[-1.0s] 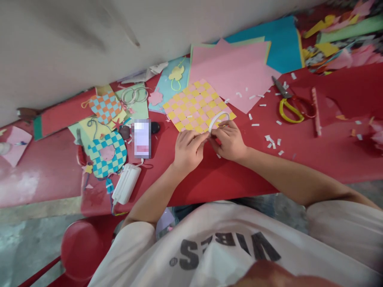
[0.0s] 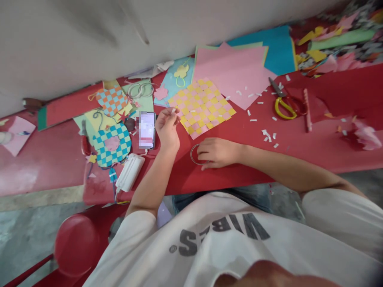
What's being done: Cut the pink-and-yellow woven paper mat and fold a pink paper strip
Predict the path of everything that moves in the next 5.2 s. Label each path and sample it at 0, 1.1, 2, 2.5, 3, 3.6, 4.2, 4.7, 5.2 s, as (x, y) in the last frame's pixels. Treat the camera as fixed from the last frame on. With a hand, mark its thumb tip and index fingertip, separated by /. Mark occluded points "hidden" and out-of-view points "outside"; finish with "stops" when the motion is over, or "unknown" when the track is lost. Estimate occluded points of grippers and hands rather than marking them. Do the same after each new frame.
left hand: (176, 113)/(175, 112) (202, 122)/(209, 125) (201, 121)/(211, 122) (205, 122)/(214, 123) (207, 127)/(213, 119) (212, 133)/(215, 115) (211, 131)/(216, 115) (212, 130)/(218, 118) (201, 122)/(212, 113)
right hand: (200, 168)/(202, 161) (213, 125)/(209, 129) (212, 124)/(216, 126) (212, 124)/(220, 125) (209, 125)/(220, 119) (215, 120)/(223, 121) (213, 121)/(223, 119) (214, 122)/(223, 118) (213, 126)/(224, 123)

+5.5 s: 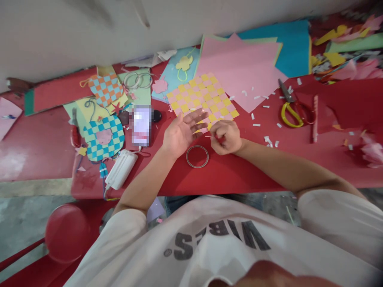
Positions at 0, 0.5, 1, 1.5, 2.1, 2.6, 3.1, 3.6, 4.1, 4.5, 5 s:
left hand: (180, 110)/(206, 110) (189, 116)/(211, 121) (200, 125)/(212, 118) (198, 133)/(199, 118) (198, 131)/(197, 126) (196, 126)/(197, 129) (195, 132)/(198, 130) (196, 137)/(197, 128) (196, 135)/(198, 127) stops
right hand: (211, 138)/(219, 138) (212, 124)/(209, 121) (213, 122)/(213, 123) (213, 123)/(212, 124) (209, 123)/(208, 123) (204, 135)/(201, 136) (204, 136)/(201, 137) (206, 129)/(206, 128) (207, 126)/(207, 125) (215, 119)/(213, 117) (217, 118)/(217, 119)

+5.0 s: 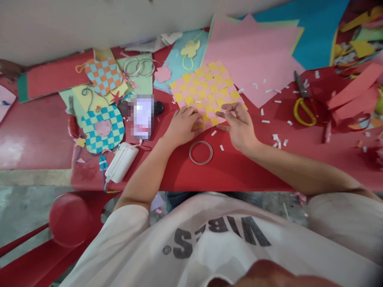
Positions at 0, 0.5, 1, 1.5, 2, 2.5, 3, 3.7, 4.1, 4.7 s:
left hand: (201, 128)/(202, 121) (202, 127)/(203, 119) (204, 128)/(202, 121) (197, 130)/(202, 122) (198, 130)/(203, 122) (197, 129)/(202, 121) (202, 128)/(202, 122) (204, 130)/(205, 125) (206, 133)/(206, 126) (207, 133)/(212, 123)

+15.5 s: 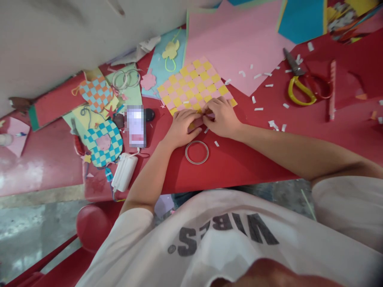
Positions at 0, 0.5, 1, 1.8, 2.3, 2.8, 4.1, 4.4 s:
left hand: (200, 130)/(202, 117) (197, 124)/(199, 115) (197, 125)/(199, 114) (197, 124)/(198, 114) (197, 124)/(199, 114) (197, 124)/(198, 113) (198, 132)/(206, 119) (202, 133)/(213, 121)
right hand: (206, 118)/(203, 115) (207, 118)/(204, 116) (208, 119)/(204, 115) (207, 120)/(204, 113) (207, 119)/(203, 117) (207, 119)/(204, 114) (222, 107)/(218, 96) (225, 103)/(221, 91)

